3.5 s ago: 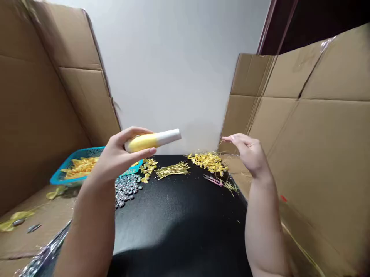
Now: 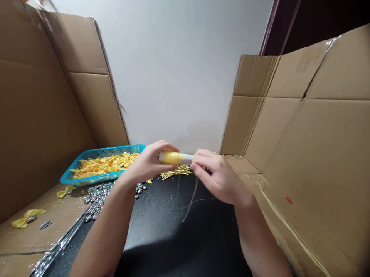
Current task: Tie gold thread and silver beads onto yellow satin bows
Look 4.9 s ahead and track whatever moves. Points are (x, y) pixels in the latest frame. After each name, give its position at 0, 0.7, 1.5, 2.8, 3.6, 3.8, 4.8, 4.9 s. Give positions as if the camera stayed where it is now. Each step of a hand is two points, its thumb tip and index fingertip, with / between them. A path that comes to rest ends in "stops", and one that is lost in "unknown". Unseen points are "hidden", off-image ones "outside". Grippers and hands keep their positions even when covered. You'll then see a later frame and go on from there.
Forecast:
yellow thread spool with white core: (179, 158) (174, 141) (166, 138) (186, 172) (187, 172) (177, 151) stops
length of thin gold thread: (191, 202) (196, 187) (188, 195) (210, 187) (200, 195) (200, 186) (195, 189) (194, 189)
left hand: (179, 165)/(178, 156) (173, 147)/(177, 141) (170, 140)/(165, 137) (183, 180)/(186, 171) (184, 181)/(186, 169) (179, 159)/(174, 148) (178, 151)/(173, 145) (179, 155)/(176, 149)
right hand: (192, 165)/(196, 178) (189, 157)/(195, 162) (191, 155)/(189, 156) (203, 155)/(207, 164) (190, 153)/(191, 159) (181, 166)/(183, 171) (175, 164)/(180, 172) (180, 162)/(187, 172)

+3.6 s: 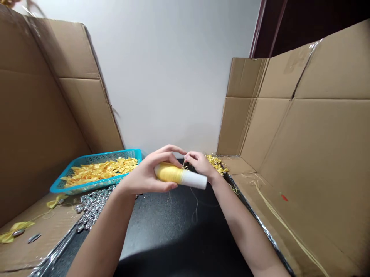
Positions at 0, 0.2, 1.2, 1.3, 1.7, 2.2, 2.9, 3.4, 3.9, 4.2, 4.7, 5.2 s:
yellow thread spool with white core: (180, 176) (171, 155) (169, 151) (171, 154) (178, 169) (168, 151) (83, 129) (120, 136) (167, 153) (166, 166) (163, 154) (155, 152)
length of thin gold thread: (195, 199) (196, 189) (190, 192) (189, 193) (186, 194) (187, 183) (149, 140) (170, 168) (190, 193) (203, 178) (207, 145) (202, 144)
left hand: (178, 186)/(180, 172) (173, 162)/(168, 152) (172, 155)/(167, 149) (173, 158)/(170, 153) (181, 173)/(179, 169) (171, 151)/(173, 147) (81, 129)/(80, 126) (117, 135)/(118, 127) (168, 151)/(169, 148) (167, 168)/(167, 167) (167, 152)/(167, 150) (157, 151)/(158, 148)
right hand: (184, 156)/(186, 162) (176, 170)/(179, 175) (170, 167)/(175, 175) (174, 166)/(181, 175) (184, 161)/(187, 169) (180, 157)/(179, 159) (209, 153)/(213, 158) (211, 146)/(212, 145) (180, 156)/(190, 165) (197, 146)/(207, 154) (240, 139)/(246, 150) (250, 130)/(248, 140)

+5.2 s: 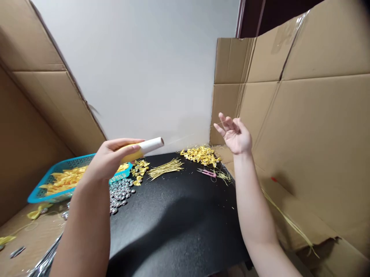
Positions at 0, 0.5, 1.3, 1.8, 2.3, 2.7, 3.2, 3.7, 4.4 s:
yellow thread spool with white core: (140, 149) (119, 150) (50, 137) (66, 138) (149, 150) (140, 151) (115, 142) (119, 144) (136, 155)
length of thin gold thread: (191, 135) (209, 125) (127, 123) (177, 158) (183, 188) (198, 185) (195, 176) (186, 188) (183, 194)
left hand: (141, 147)/(143, 144) (122, 150)/(120, 145) (54, 135)/(44, 130) (83, 135)/(74, 131) (160, 149)/(162, 144) (152, 150)/(153, 144) (124, 138)/(120, 131) (134, 141)/(132, 134) (153, 152)/(154, 150)
right hand: (238, 117)/(237, 128) (251, 116)/(251, 121) (260, 126)/(265, 132) (234, 131)/(237, 130) (160, 153)/(167, 161) (191, 143)/(204, 146) (208, 167)/(213, 162) (203, 167)/(206, 165) (172, 158)/(177, 165)

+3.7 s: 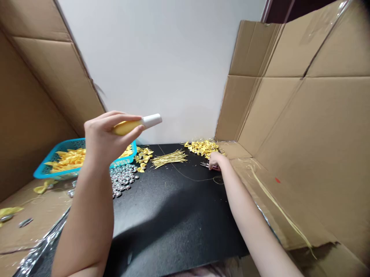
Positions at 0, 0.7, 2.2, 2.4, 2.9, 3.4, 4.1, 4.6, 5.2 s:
yellow thread spool with white core: (137, 125) (154, 139) (232, 131) (237, 138) (238, 141) (240, 145) stops
length of thin gold thread: (194, 179) (188, 185) (194, 182) (194, 182) (194, 182) (206, 179) (189, 171) (186, 136) (181, 120)
left hand: (144, 125)/(141, 118) (162, 140)/(163, 137) (180, 146)/(174, 140) (174, 155)/(171, 150) (176, 181)/(175, 179) (202, 181)/(201, 181) (195, 152)/(190, 157) (187, 117)/(184, 122) (162, 166)/(157, 173)
right hand: (207, 161)/(209, 159) (180, 148)/(184, 155) (228, 126)/(230, 127) (236, 134)/(239, 134) (226, 133)/(229, 134) (207, 162)/(206, 160) (194, 150)/(192, 151) (183, 103)/(195, 107) (204, 61)/(216, 67)

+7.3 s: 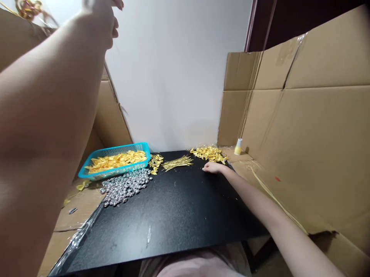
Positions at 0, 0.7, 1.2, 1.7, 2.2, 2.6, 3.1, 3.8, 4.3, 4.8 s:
length of thin gold thread: (153, 113) (172, 170) (167, 145) (173, 144) (176, 123) (180, 126) (197, 143) (196, 57) (204, 132) (210, 187)
left hand: outside/(117, 7) (163, 72)/(155, 79) (166, 99)/(160, 106) (177, 126)/(169, 134) (174, 129)/(166, 135) (180, 133)/(172, 140) (181, 122)/(184, 124) (190, 72)/(188, 80) unknown
right hand: (202, 169)/(202, 169) (169, 75)/(166, 71) (171, 92)/(173, 92) (180, 68)/(180, 71) (201, 65)/(195, 65) (207, 55)/(200, 57) (199, 51)/(193, 50) (208, 32)/(204, 21) (251, 140)/(255, 140) (228, 166)/(230, 166)

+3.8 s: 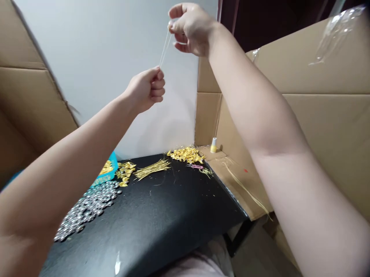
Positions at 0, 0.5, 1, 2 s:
length of thin gold thread: (164, 55) (178, 135) (188, 191) (197, 197)
right hand: (174, 32)/(169, 19) (223, 140)/(226, 139) (204, 166)/(207, 167) (245, 174)/(243, 172)

